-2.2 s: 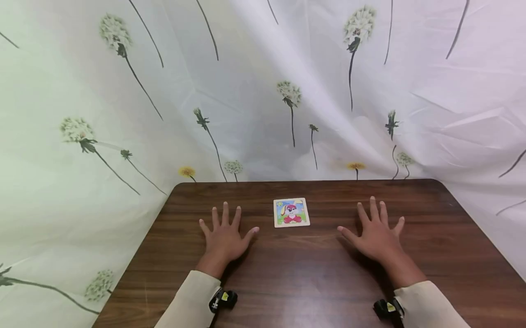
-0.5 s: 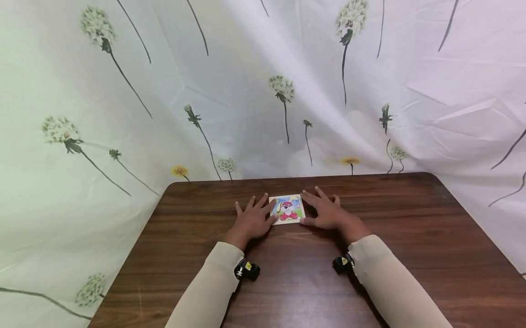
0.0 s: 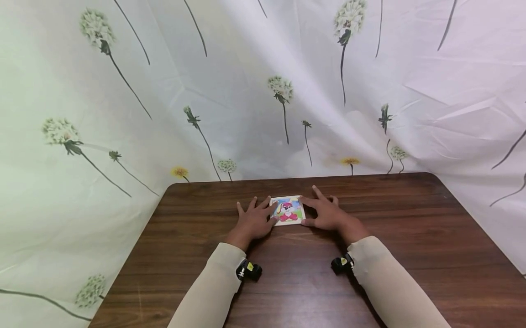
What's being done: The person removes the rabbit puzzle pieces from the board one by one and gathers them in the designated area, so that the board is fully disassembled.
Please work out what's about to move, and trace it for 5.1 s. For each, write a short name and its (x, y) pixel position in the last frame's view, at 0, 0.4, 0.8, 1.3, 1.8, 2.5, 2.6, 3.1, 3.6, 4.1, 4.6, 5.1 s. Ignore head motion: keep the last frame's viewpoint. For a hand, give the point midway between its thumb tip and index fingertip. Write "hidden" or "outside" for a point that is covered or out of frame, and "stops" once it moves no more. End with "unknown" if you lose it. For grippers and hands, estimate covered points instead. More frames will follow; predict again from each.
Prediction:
right hand: (290, 208) (290, 208) (291, 211) (286, 206) (276, 201) (269, 201) stops

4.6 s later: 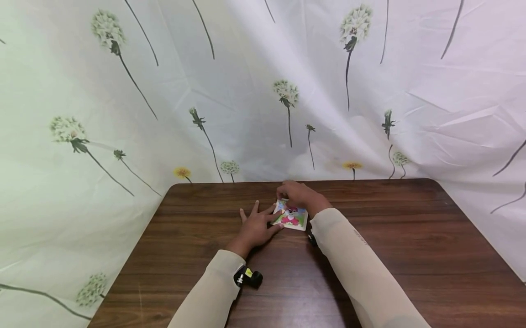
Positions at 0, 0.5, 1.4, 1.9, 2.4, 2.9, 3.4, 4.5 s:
pale blue and green corner puzzle piece: (283, 204) (282, 204) (284, 203) (292, 198) (297, 197) (303, 199) (309, 199) (313, 206)
right hand: (271, 204) (270, 204) (272, 201) (280, 195) (285, 196) (291, 198) (299, 197) (302, 204)

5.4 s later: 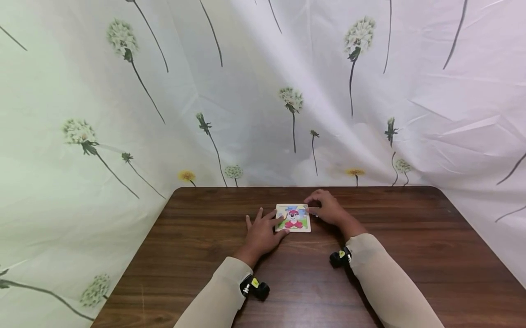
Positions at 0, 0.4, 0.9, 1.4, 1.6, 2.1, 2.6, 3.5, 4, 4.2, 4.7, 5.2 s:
right hand: (295, 206) (289, 208) (282, 208) (278, 208) (278, 209) (277, 209) (277, 209) (277, 211) (277, 211) (276, 211) (275, 209) (278, 205)

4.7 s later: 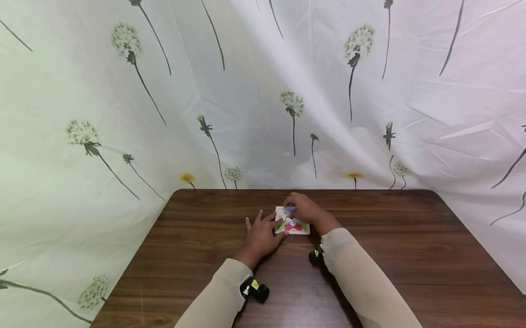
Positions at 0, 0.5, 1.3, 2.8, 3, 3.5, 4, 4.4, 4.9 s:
blue and red edge puzzle piece: (290, 210) (292, 210) (298, 209) (322, 211) (325, 211) (328, 213) (329, 214) (327, 213) hidden
right hand: (275, 211) (278, 207) (286, 204) (309, 208) (313, 209) (316, 210) (318, 214) (316, 211) (307, 209)

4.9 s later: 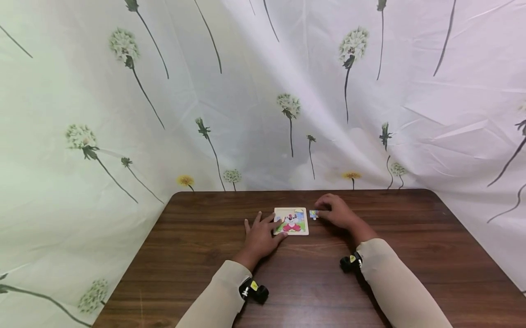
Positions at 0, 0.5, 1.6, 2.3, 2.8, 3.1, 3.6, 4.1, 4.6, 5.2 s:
blue and yellow corner puzzle piece: (300, 214) (300, 214) (300, 213) (299, 212) (299, 213) (302, 211) (310, 206) (315, 205) (321, 204) (332, 208)
right hand: (305, 210) (297, 209) (284, 212) (283, 212) (287, 207) (290, 205) (297, 201) (304, 200) (308, 203) (321, 206)

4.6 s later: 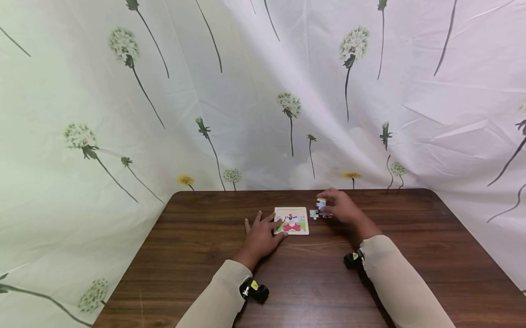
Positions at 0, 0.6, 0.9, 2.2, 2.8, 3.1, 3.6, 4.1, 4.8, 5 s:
blue and yellow corner puzzle piece: (321, 204) (333, 207) (335, 209) (340, 215) stops
right hand: (308, 203) (322, 206) (325, 209) (330, 213) (322, 209) (315, 207) (301, 208) (285, 211) (276, 214) (274, 216)

